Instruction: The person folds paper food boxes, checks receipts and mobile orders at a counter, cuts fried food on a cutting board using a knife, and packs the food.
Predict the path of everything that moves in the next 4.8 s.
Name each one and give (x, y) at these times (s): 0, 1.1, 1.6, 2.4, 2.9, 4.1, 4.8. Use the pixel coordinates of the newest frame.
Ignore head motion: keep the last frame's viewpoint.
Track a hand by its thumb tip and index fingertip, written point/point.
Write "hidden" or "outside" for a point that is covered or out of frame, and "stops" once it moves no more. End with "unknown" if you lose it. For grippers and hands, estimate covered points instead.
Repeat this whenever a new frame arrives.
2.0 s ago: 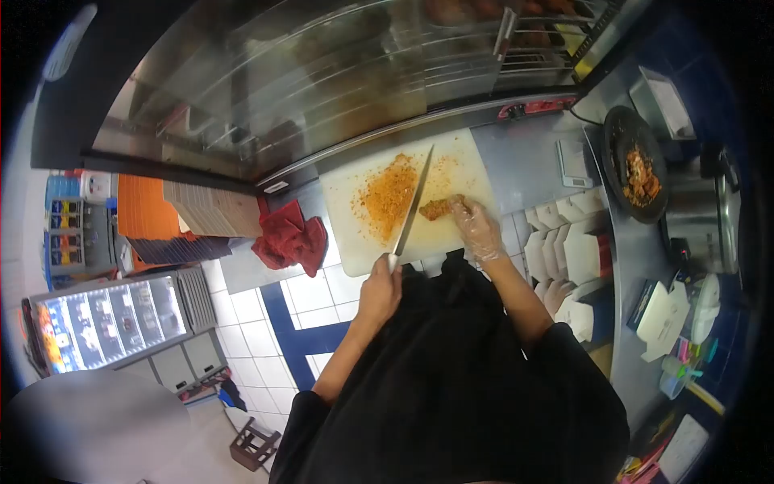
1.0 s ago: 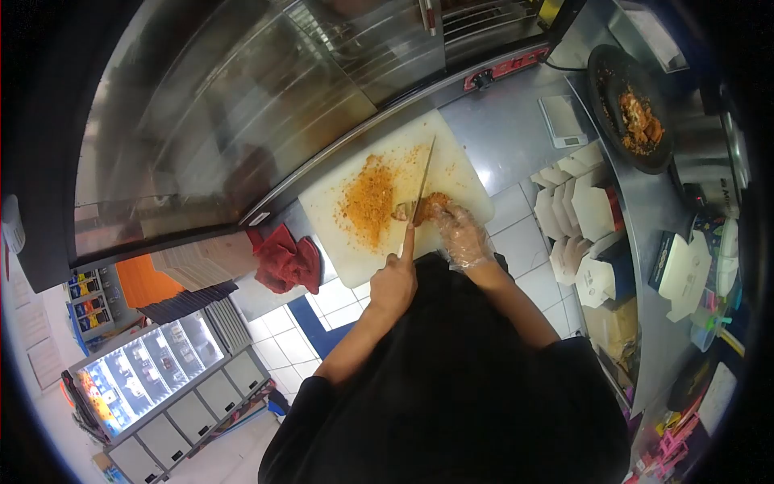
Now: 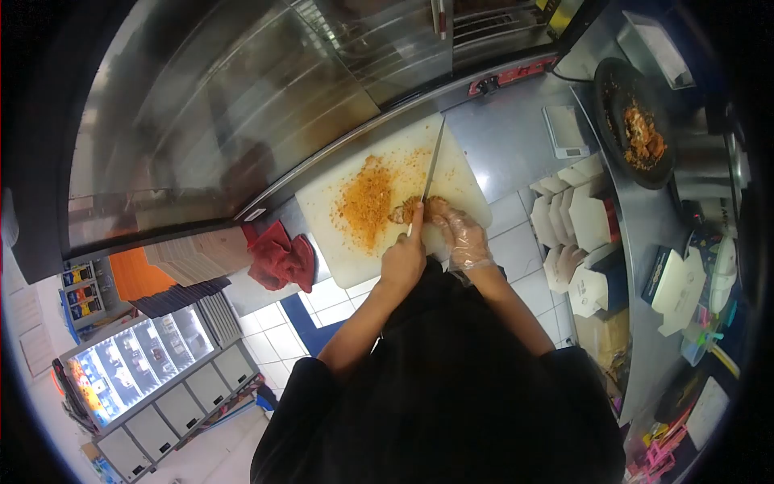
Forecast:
white-handled kitchen knife: (427, 188) (435, 210) (431, 228) (353, 201) (366, 224) (366, 211) (366, 211)
fried chicken piece: (423, 211) (423, 208) (423, 210) (411, 206) (419, 179) hidden hidden
left hand: (416, 244)/(415, 205) (416, 272)/(421, 230) (406, 290)/(420, 252) (366, 284)/(340, 257) (369, 287)/(353, 260) (565, 283)/(565, 266) (372, 238)/(370, 238)
right hand: (441, 225)/(438, 210) (445, 220)/(455, 199) (445, 215)/(455, 194) (380, 215)/(401, 188) (404, 182)/(409, 178) (677, 280)/(673, 262) (472, 239)/(444, 237)

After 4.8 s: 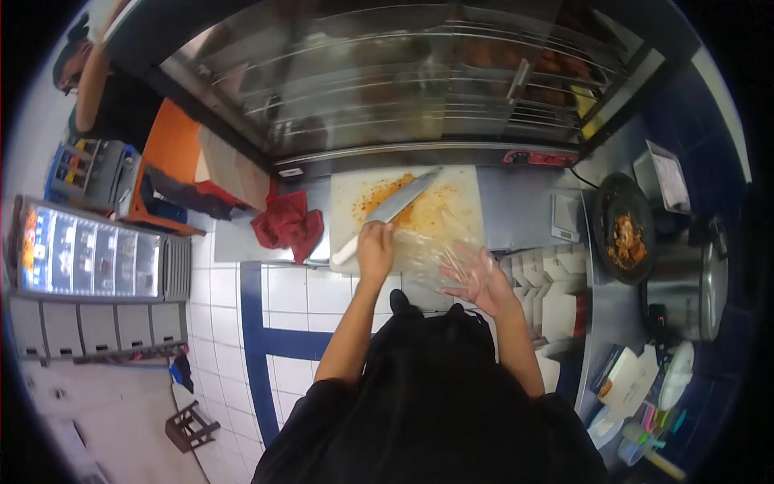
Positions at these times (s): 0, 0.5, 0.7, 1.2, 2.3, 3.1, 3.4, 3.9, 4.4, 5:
white-handled kitchen knife: (387, 212) (394, 203) (407, 214) (420, 210) (415, 212) (404, 221) stops
sliding glass door of food warmer: (441, 82) (441, 82) (441, 82) (441, 82) (441, 82) (441, 82) (441, 82) (511, 66) (551, 67) (470, 79)
left hand: (391, 227)/(387, 230) (372, 244)/(363, 231) (388, 257)/(381, 242) (424, 242)/(411, 225) (463, 234)/(451, 219) (486, 255)/(480, 244) (494, 204)/(483, 190) (607, 125)/(581, 101) (640, 140)/(619, 116) (247, 413)/(258, 358)
right hand: (477, 248)/(451, 247) (488, 224)/(475, 225) (443, 206)/(438, 205) (491, 202)/(491, 200) (626, 224)/(624, 222) (554, 228)/(555, 227) (623, 224)/(620, 211) (621, 272)/(633, 259) (588, 237)/(589, 222) (395, 349)/(398, 336)

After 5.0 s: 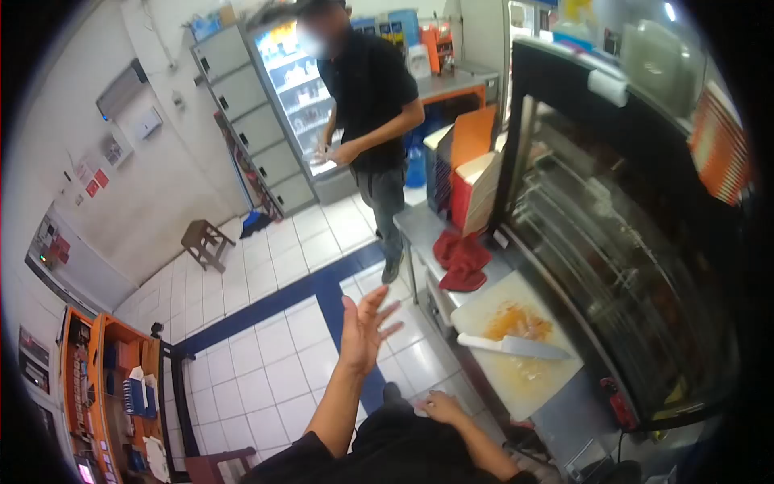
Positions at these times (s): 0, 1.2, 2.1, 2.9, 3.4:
white wrapped rice ball: hidden hidden (400, 329) (384, 330) (323, 303)
gray cooler box lid: hidden (464, 234) (439, 234) (455, 278) hidden
left hand: (342, 297)/(387, 288) (378, 349)/(369, 345) (391, 325)/(402, 318) (374, 324)/(387, 322) (308, 297)/(322, 295)
right hand: (415, 397)/(423, 394) (467, 301)/(467, 290) (418, 252)/(417, 242) (475, 293)/(482, 291) (383, 324)/(385, 323)

